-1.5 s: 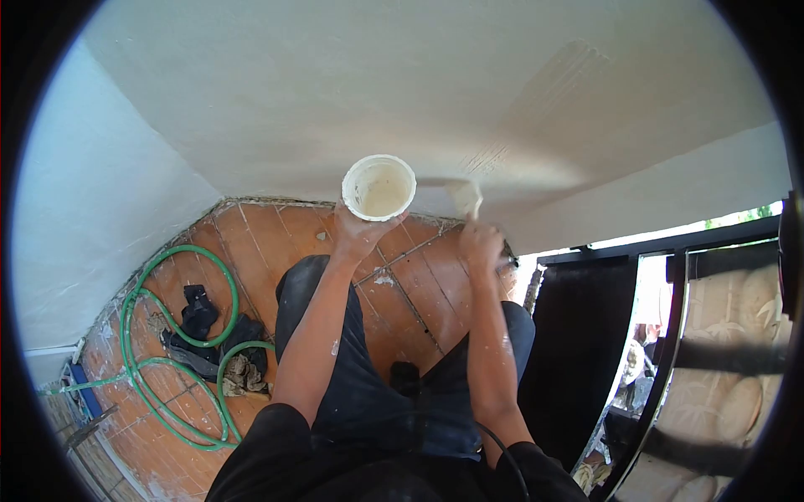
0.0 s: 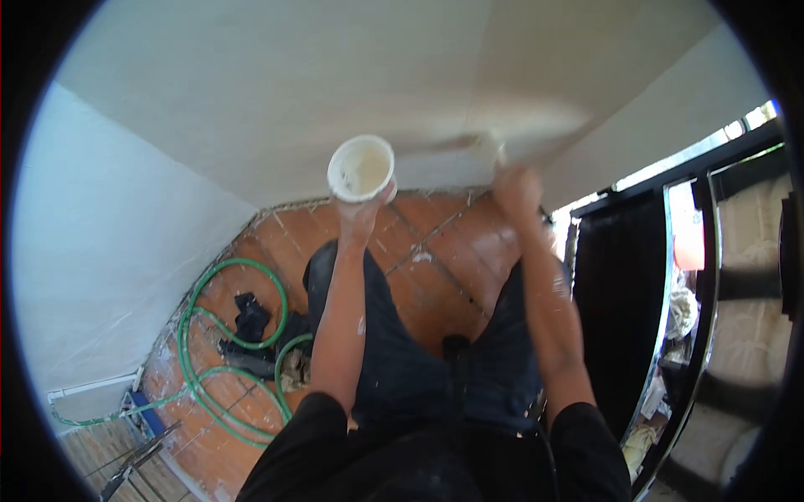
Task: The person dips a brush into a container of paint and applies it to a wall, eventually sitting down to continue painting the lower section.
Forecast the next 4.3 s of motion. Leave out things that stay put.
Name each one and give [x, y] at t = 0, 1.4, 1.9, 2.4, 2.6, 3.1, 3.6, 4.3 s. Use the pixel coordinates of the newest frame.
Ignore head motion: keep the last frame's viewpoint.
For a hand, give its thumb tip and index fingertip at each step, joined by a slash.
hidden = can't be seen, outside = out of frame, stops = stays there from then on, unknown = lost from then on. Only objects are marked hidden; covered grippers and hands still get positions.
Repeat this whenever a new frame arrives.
white plastic paint container: [362, 169] [389, 213] [385, 206] [386, 190] [386, 209] [377, 206] stops
paint-covered brush: [492, 153] [549, 125] [495, 181] [524, 132] [499, 158] [581, 131] [501, 172] [489, 121]
left hand: [394, 182]/[370, 160] [416, 242]/[375, 186] [418, 228]/[382, 188] [411, 210]/[386, 182] [412, 238]/[389, 205] [401, 232]/[380, 205] [409, 235]/[380, 196] [413, 229]/[381, 195]
right hand: [501, 167]/[510, 176] [545, 153]/[546, 163] [501, 186]/[506, 193] [520, 159]/[525, 170] [496, 183]/[500, 191] [566, 156]/[565, 169] [502, 194]/[507, 201] [493, 151]/[500, 160]

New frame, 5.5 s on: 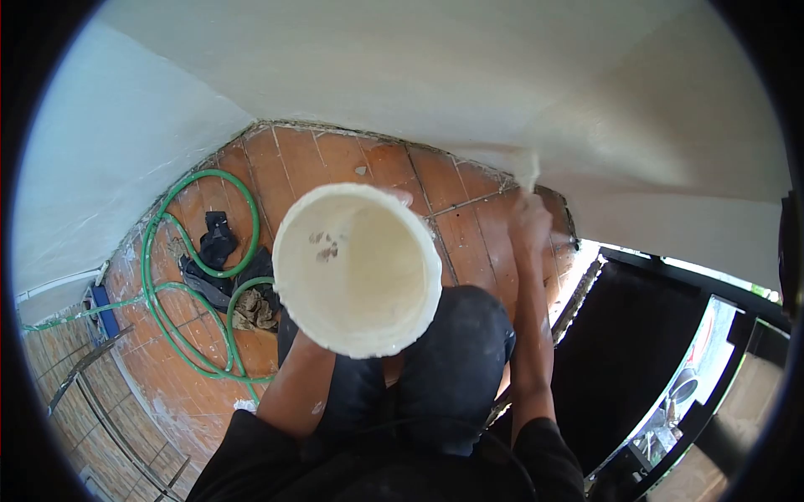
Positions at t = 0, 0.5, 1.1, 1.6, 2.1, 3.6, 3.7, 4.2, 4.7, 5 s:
white plastic paint container: [357, 270] [365, 441] hidden hidden hidden hidden hidden hidden hidden hidden
paint-covered brush: [528, 171] [513, 151] hidden hidden hidden [687, 60] [698, 81] hidden hidden [647, 124]
left hand: [376, 338]/[341, 291] [423, 463]/[353, 393] unknown
right hand: [524, 190]/[527, 204] [516, 171]/[518, 182] unknown

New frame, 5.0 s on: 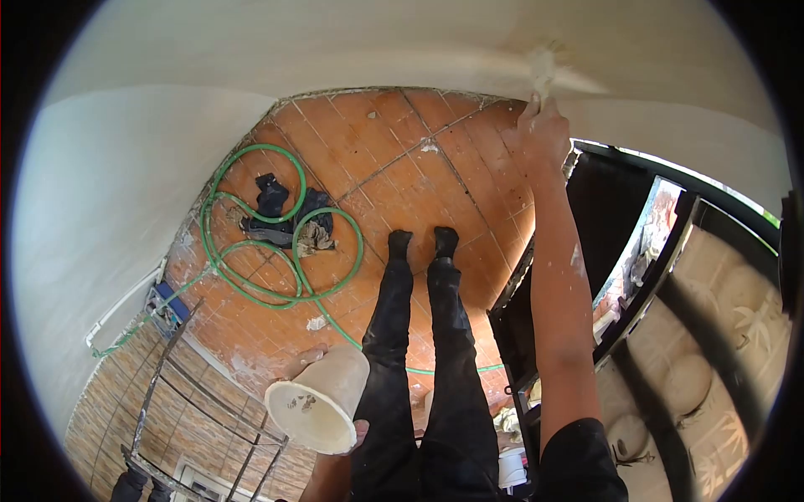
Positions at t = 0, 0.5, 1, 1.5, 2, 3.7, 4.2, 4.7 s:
white plastic paint container: [319, 404] [249, 498] [265, 428] [255, 433] [272, 411] [446, 263] [449, 254] [441, 246]
paint-covered brush: [543, 72] hidden [542, 43] [551, 38] [600, 27] [466, 94] [484, 85] [506, 76]
left hand: [388, 433]/[305, 360] outside/[198, 456] [333, 456]/[232, 383] [325, 463]/[219, 398] [338, 439]/[235, 379] [461, 273]/[434, 244] [465, 263]/[438, 236] [459, 256]/[432, 229]

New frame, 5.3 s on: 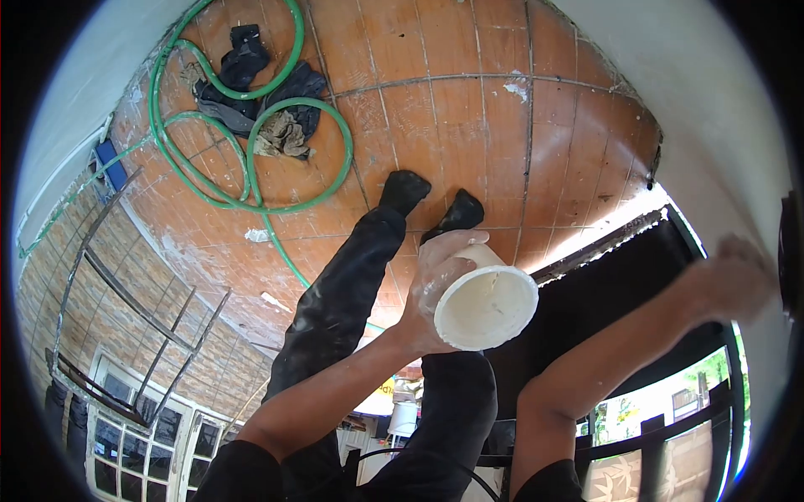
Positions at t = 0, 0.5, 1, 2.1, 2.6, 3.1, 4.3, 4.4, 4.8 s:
white plastic paint container: [485, 302] [486, 297] [493, 298] [480, 278] [476, 277] [398, 345] hidden hidden hidden
paint-covered brush: [661, 83] [626, 66] [738, 162] [605, 67] [598, 62] hidden hidden hidden hidden
left hand: [498, 327]/[482, 262] [503, 323]/[483, 261] [507, 326]/[486, 262] [495, 300]/[460, 223] [501, 308]/[465, 233] [447, 355]/[367, 306] unknown
right hand: [743, 228]/[749, 227] [611, 81]/[600, 91] [684, 139]/[693, 143] [607, 77]/[590, 85] [590, 75]/[592, 82] [778, 221]/[744, 231] unknown

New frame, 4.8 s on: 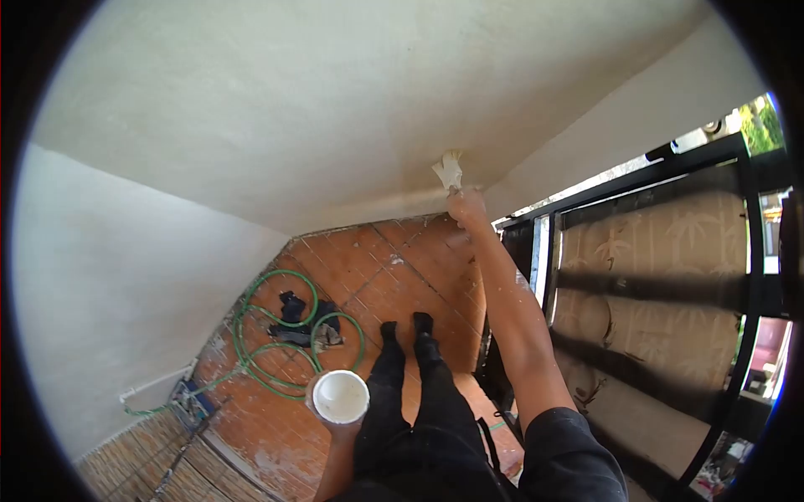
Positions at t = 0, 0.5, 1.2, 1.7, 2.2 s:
paint-covered brush: [450, 172] [473, 144] [530, 80] [555, 26] [531, 51]

